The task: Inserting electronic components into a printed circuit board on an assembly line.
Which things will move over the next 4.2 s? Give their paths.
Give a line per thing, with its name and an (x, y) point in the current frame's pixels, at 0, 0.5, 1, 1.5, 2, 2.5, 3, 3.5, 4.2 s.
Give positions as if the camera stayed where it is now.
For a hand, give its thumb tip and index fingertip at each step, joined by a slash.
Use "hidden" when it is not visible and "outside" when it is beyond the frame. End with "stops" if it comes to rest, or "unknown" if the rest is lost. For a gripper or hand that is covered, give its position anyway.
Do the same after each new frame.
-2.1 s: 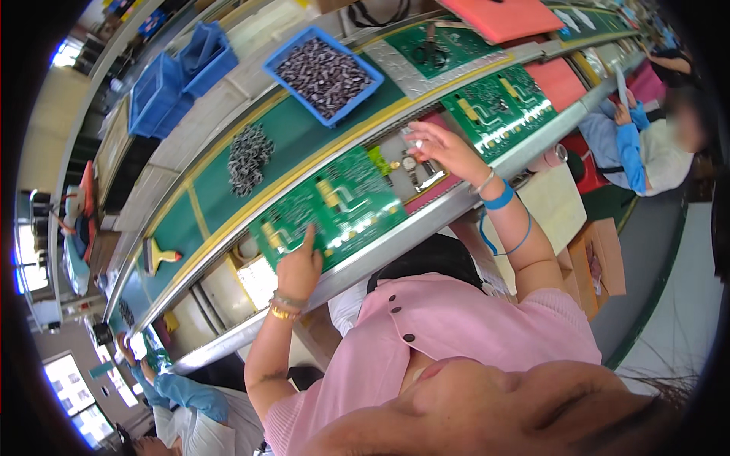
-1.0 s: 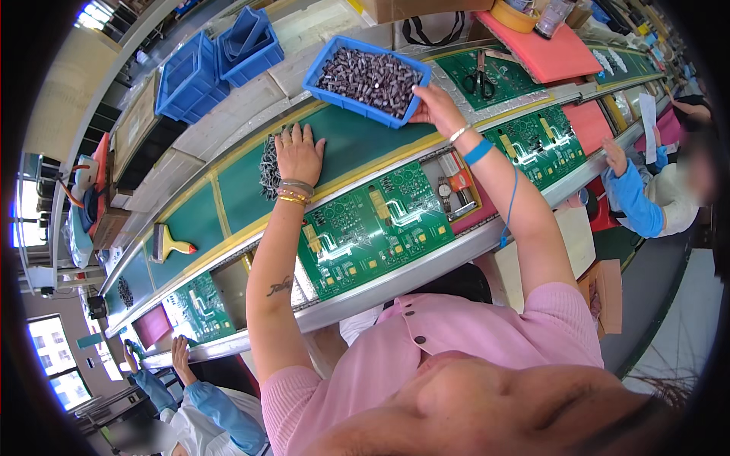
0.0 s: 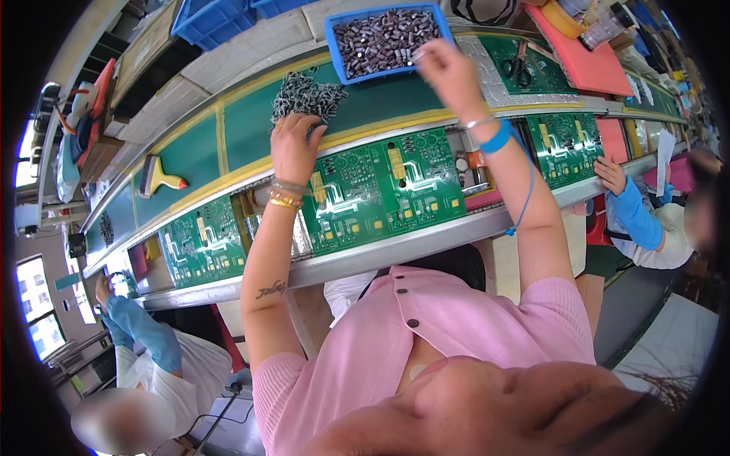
left hand: (324, 127)/(318, 120) (325, 127)/(326, 118) (349, 172)/(345, 165) (350, 176)/(350, 169) (352, 174)/(353, 169) (351, 178)/(356, 171) (291, 139)/(287, 136) (315, 170)/(320, 161) (337, 194)/(335, 189)
right hand: (415, 62)/(417, 60) (353, 114)/(354, 107) (364, 108)/(367, 104) (402, 156)/(396, 150) (401, 157)/(393, 149) (402, 156)/(394, 150) (432, 154)/(429, 147) (444, 156)/(445, 152) (439, 159)/(441, 153)

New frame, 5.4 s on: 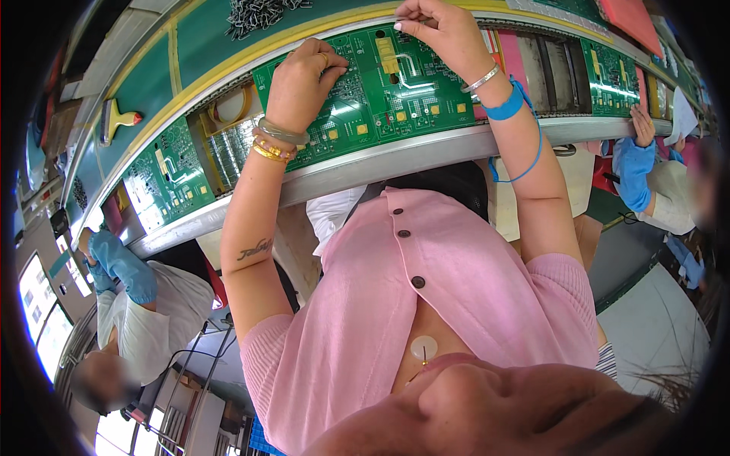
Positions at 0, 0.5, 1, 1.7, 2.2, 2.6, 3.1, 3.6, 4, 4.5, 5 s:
left hand: (343, 71)/(344, 64) (339, 74)/(341, 67) (277, 28)/(270, 23) (265, 32)/(260, 29) (288, 54)/(287, 47) (313, 60)/(315, 51) (340, 66)/(340, 62) (343, 69)/(342, 67) (341, 67)/(341, 63) (345, 68)/(341, 60) outside
right hand: (402, 25)/(404, 17) (403, 22)/(403, 16) (450, 51)/(452, 41) (446, 54)/(448, 49) (444, 56)/(446, 50) (365, 0)/outside (403, 6)/(402, 1) (457, 35)/(456, 29) (464, 50)/(465, 45) (452, 52)/(457, 48) outside

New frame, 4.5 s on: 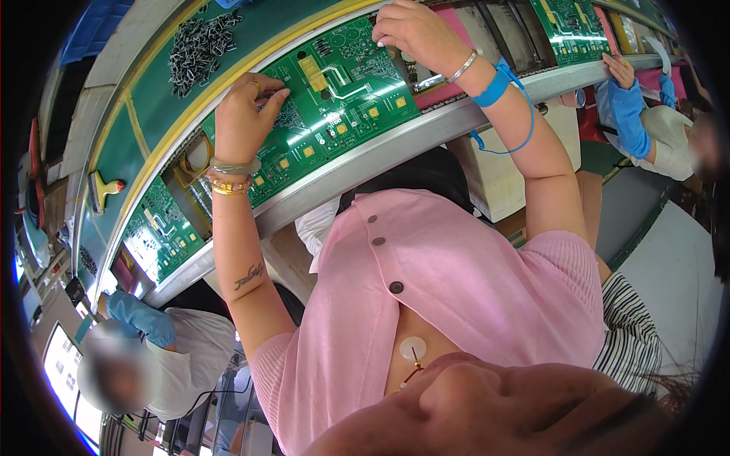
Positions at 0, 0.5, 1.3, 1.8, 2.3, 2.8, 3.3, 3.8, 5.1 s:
left hand: (285, 93)/(280, 87) (258, 9)/(253, 4) (255, 21)/(264, 18) (270, 118)/(286, 108) (270, 130)/(281, 124) (271, 135)/(285, 124) (277, 137)/(278, 125) (277, 136)/(283, 122) (269, 138)/(264, 130)
right hand: (384, 46)/(388, 40) outside (376, 37)/(372, 25) (399, 69)/(397, 61) (397, 72)/(395, 63) outside outside outside (395, 59)/(396, 53)

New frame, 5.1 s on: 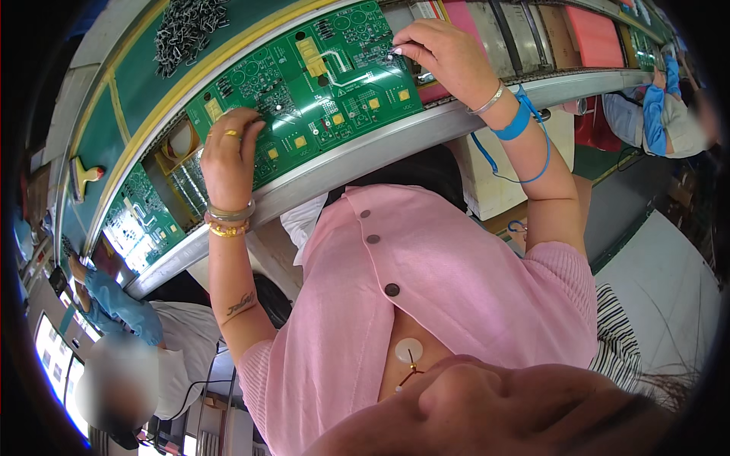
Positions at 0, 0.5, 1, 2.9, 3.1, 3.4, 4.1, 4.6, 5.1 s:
left hand: (258, 125)/(253, 116) (252, 133)/(247, 122) (254, 132)/(250, 121) (263, 121)/(267, 109) (262, 124)/(269, 111) (260, 125)/(269, 111) outside outside (244, 54)/(245, 40)

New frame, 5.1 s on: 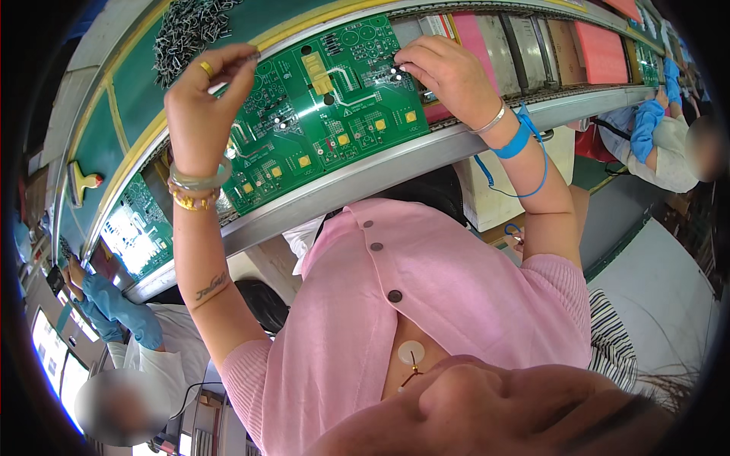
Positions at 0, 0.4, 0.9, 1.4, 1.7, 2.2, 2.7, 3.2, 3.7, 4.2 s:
green circuit board: (310, 113) (310, 113) (310, 113) (310, 113) (310, 113) (310, 113) (319, 74) (503, 26) (536, 47) (536, 47)
green circuit board: (137, 228) (137, 228) (137, 228) (137, 228) (137, 228) (137, 228) (146, 209) (170, 201) (235, 151) (271, 139)
left hand: (249, 65)/(250, 50) (258, 112)/(258, 95) (265, 122)/(265, 107) (271, 124)/(272, 113) (274, 121)/(277, 110) (236, 138)/(229, 114) (142, 202)/(129, 218) (177, 193)/(153, 202) (217, 157)/(201, 138) (190, 66)/(187, 61)
right hand: (408, 69)/(406, 60) (415, 71)/(405, 59) (383, 185)/(368, 175) (372, 206)/(358, 198) (371, 204)/(359, 195) (335, 208)/(308, 199) (275, 177)/(248, 160) (443, 75)/(438, 57) (239, 42)/(233, 36) (203, 53)/(211, 43)

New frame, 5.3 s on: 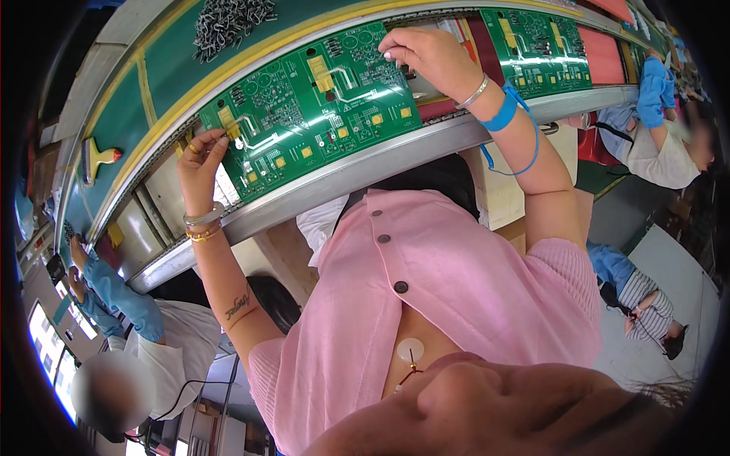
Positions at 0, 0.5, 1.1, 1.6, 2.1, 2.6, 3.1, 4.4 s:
left hand: (225, 142)/(222, 131) (226, 141)/(223, 130) (228, 142)/(225, 129) (271, 97)/(270, 88) (278, 97)/(278, 90) (277, 101)/(278, 95) (234, 44)/(229, 42) (241, 108)/(241, 98)
right hand: (389, 52)/(383, 46) (381, 57)/(386, 52) (335, 39)/(334, 29) (289, 21)/(292, 15) (361, 45)/(356, 37) (361, 46)/(356, 37) (400, 44)/(399, 37) (397, 55)/(400, 50)

